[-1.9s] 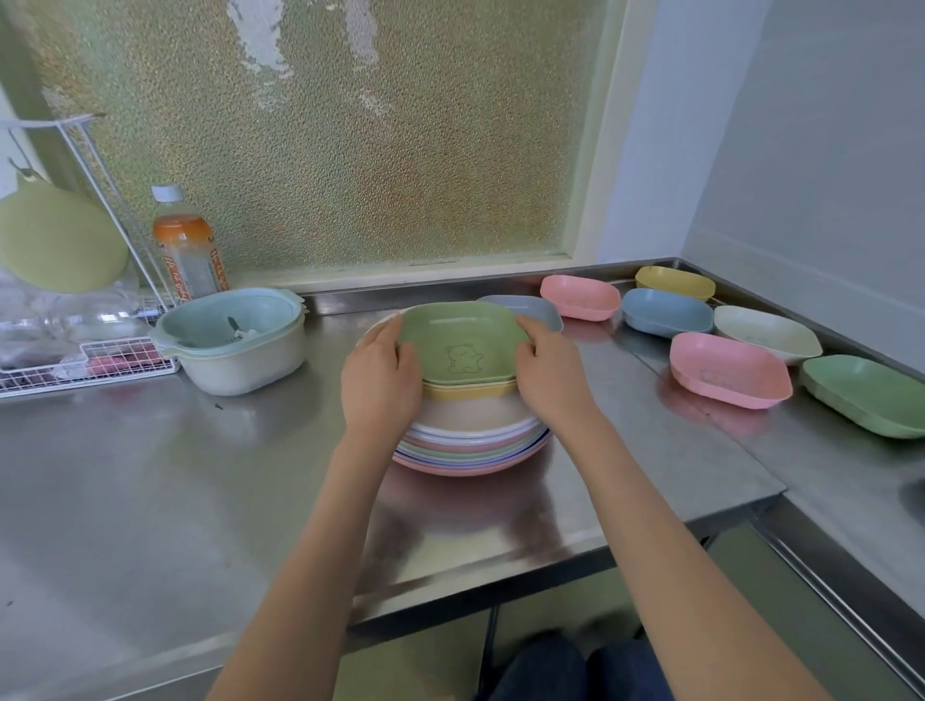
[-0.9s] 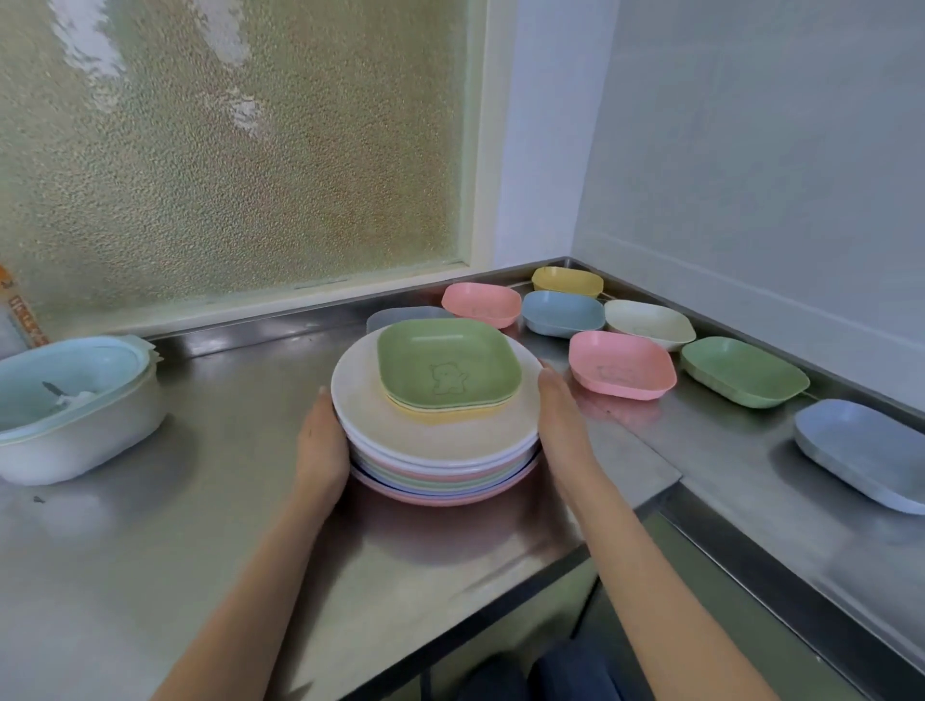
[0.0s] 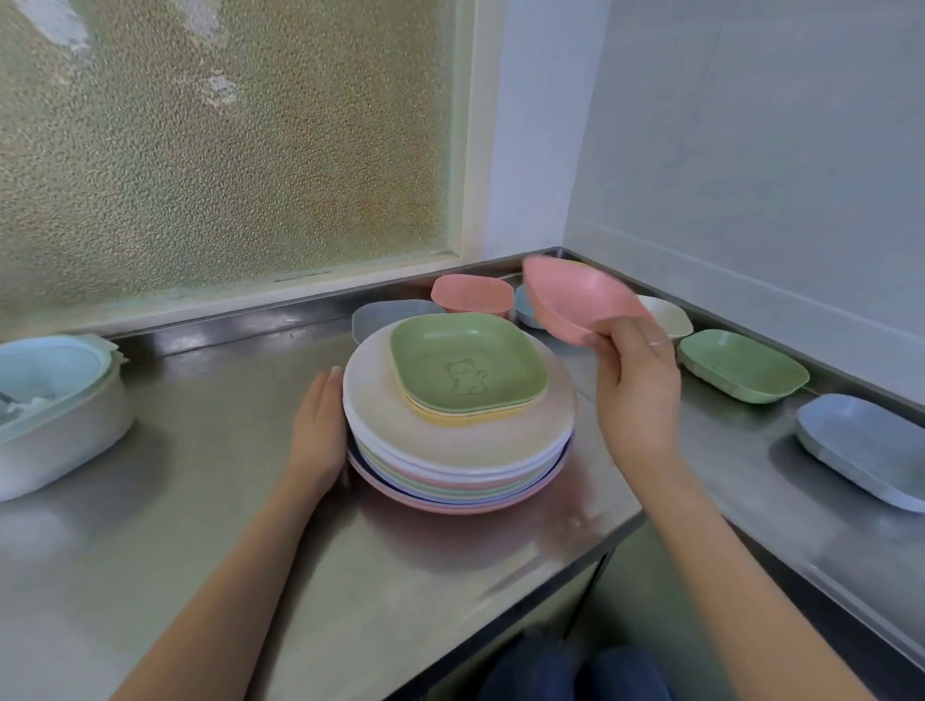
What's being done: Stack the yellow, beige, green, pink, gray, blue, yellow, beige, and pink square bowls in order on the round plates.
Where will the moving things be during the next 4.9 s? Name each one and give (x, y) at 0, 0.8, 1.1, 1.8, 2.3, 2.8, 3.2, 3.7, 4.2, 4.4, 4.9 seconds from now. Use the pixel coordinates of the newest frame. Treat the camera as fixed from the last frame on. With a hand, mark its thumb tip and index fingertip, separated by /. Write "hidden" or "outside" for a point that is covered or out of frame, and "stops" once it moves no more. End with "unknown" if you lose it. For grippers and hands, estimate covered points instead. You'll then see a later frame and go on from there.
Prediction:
pink square bowl: (581, 301) (463, 354) (462, 352) (480, 355) (480, 355) hidden hidden hidden hidden hidden hidden
gray square bowl: (867, 449) (867, 449) (867, 449) (893, 454) (808, 401) (483, 347) (475, 353) (487, 354) (487, 354) (487, 354) hidden
green square bowl: (741, 366) (741, 366) (741, 366) (741, 366) (741, 366) (741, 366) (741, 366) (741, 366) (711, 369) (676, 345) (484, 346)
left hand: (334, 378)/(350, 397) (335, 366)/(362, 379) (335, 366)/(364, 391) (353, 376)/(367, 402) (355, 379)/(371, 405) (358, 375)/(377, 403) (400, 338)/(405, 293) (413, 363)/(425, 322) (413, 366)/(428, 324) (412, 365)/(425, 325) (409, 355)/(401, 296)
right hand: (605, 346)/(593, 338) (456, 391)/(451, 389) (464, 386)/(447, 389) (772, 445)/(790, 412) (746, 409)/(734, 374) (462, 394)/(433, 364) (531, 330)/(538, 299) (628, 331)/(633, 313) (698, 409)/(680, 388) (668, 373)/(653, 354) (481, 390)/(461, 387)

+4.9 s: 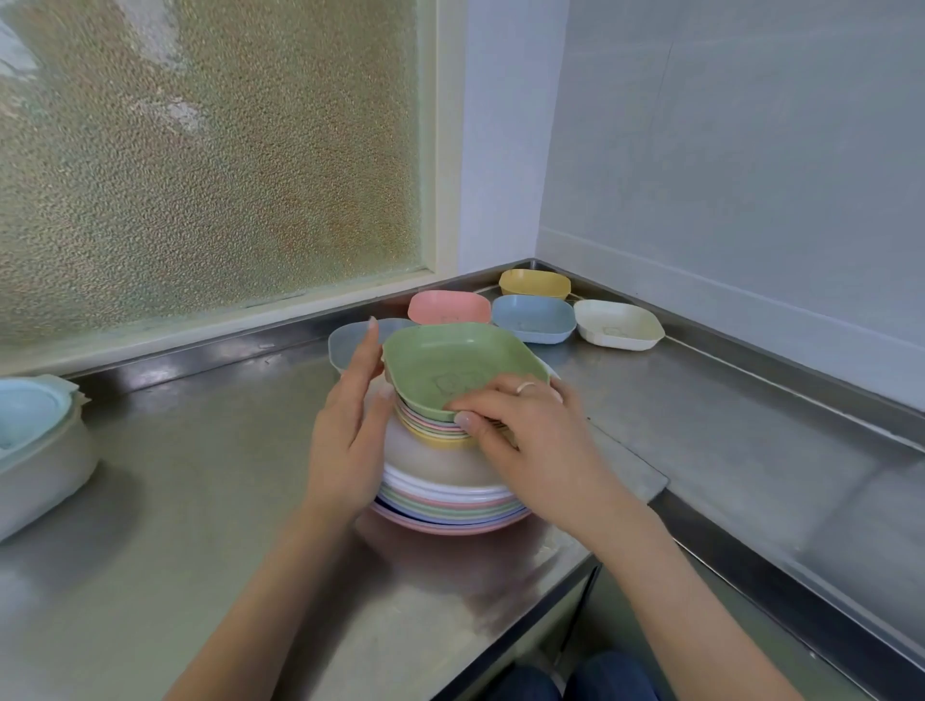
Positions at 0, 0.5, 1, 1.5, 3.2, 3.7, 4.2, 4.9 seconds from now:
blue square bowl: (533, 318) (533, 318) (531, 315) (517, 323) (469, 370) (469, 370) (469, 370) hidden
yellow square bowl: (535, 283) (535, 283) (535, 283) (535, 283) (535, 283) (534, 282) (526, 316) (458, 356)
left hand: (387, 379)/(377, 320) (384, 383)/(398, 342) (364, 392)/(376, 357) (361, 394)/(380, 361) (342, 322)/(360, 305) unknown
right hand: (462, 412)/(442, 409) (494, 355)/(482, 337) (554, 354)/(543, 330) (561, 328)/(544, 323) (547, 297)/(543, 287) (538, 316)/(534, 289) (523, 337)/(518, 345) (479, 395)/(462, 394)

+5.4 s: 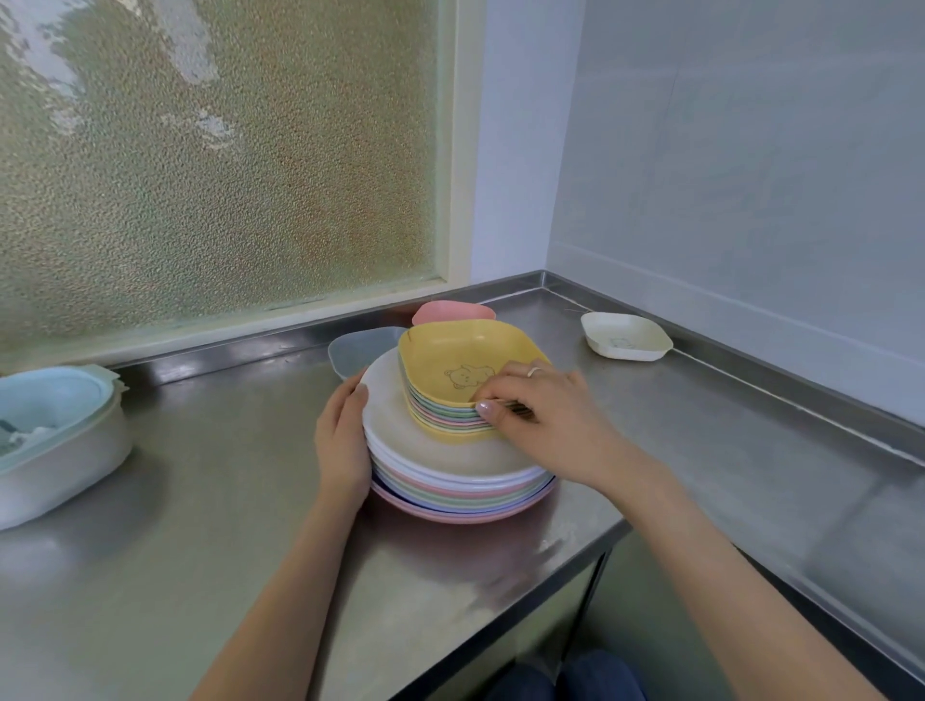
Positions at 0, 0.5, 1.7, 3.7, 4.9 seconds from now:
beige square bowl: (626, 335) (626, 335) (580, 304) (460, 361) (482, 363)
right hand: (475, 399)/(467, 406) (490, 397)/(484, 409) (584, 334)/(568, 324) (429, 351)/(445, 306) unknown

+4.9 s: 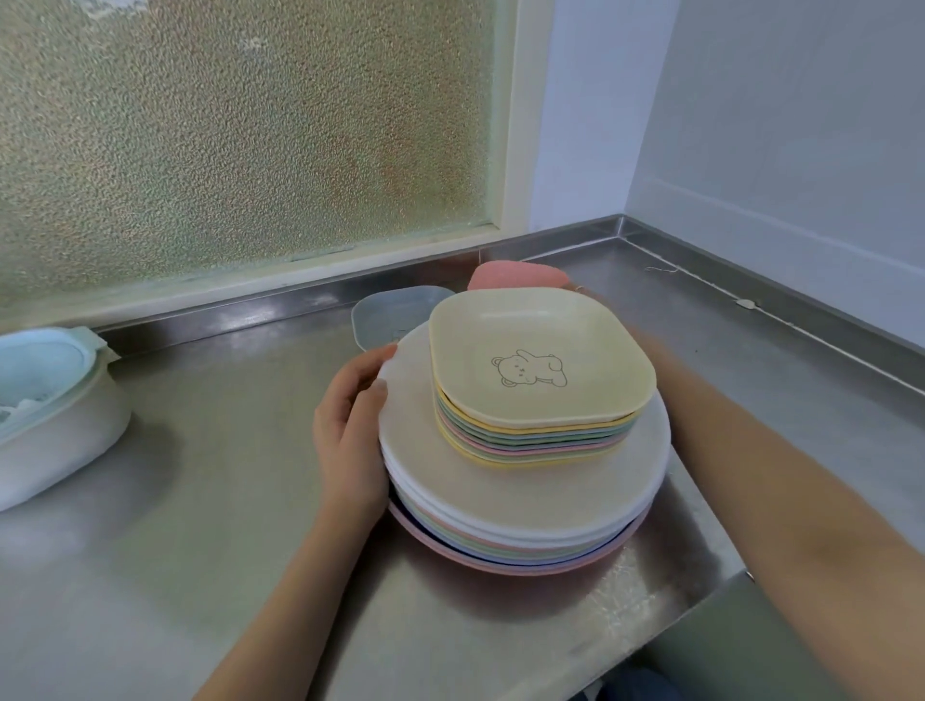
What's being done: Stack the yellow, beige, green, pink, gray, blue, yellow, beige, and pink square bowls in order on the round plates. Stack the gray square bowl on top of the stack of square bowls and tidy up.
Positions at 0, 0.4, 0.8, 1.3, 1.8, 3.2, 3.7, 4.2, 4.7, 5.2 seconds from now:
pink square bowl: hidden (555, 233) (533, 269) (529, 345) (536, 352) (536, 352) (536, 352) (536, 352) (536, 352) hidden
gray square bowl: (395, 315) (395, 315) (395, 315) (395, 315) (395, 315) (395, 315) (434, 297) (492, 270) (581, 228) (534, 347)

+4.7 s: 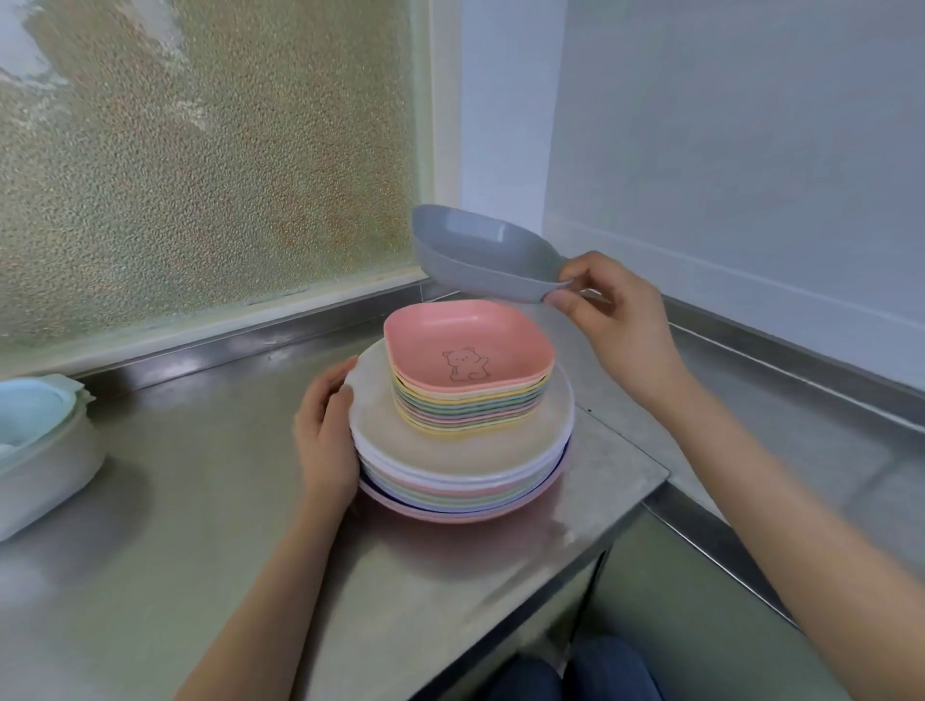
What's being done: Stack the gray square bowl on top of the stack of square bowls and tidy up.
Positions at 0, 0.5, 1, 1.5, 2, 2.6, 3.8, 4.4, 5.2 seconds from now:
stack of round plates: (462, 460) (462, 460) (462, 460) (462, 460) (457, 462) (278, 429) (234, 403) (208, 403) (208, 403)
gray square bowl: (488, 254) (464, 340) (435, 337) (427, 333) (471, 337) (280, 318) (239, 304) stops
left hand: (352, 393)/(365, 363) (353, 391)/(366, 362) (352, 392)/(366, 364) (354, 392)/(368, 363) (356, 395)/(358, 359) (166, 392)/(154, 370) (126, 392)/(114, 374) (153, 282)/(191, 302) (169, 314)/(188, 300)
right hand: (548, 296)/(556, 291) (535, 372)/(541, 370) (404, 336)/(427, 290) (389, 325)/(395, 281) (546, 368)/(528, 365) (378, 335)/(379, 324) (329, 309)/(335, 300) (240, 331)/(302, 314) (295, 273)/(266, 294)

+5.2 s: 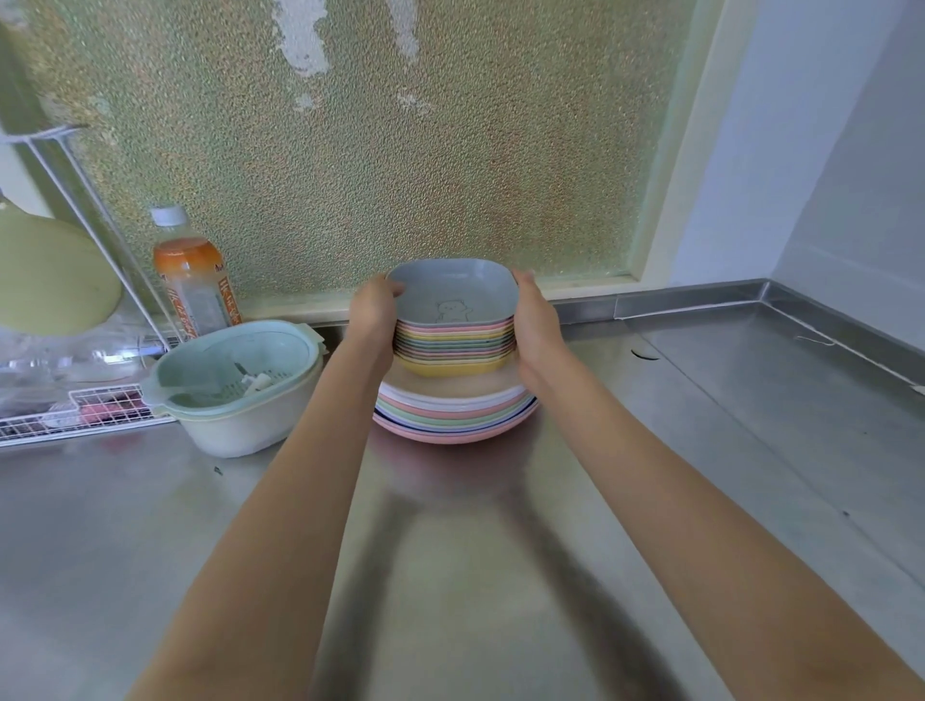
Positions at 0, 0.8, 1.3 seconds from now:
left hand: (401, 291)/(417, 281) (347, 298)/(351, 278) (357, 344)/(353, 319)
right hand: (519, 272)/(482, 287) (555, 284)/(551, 291) (542, 334)/(523, 328)

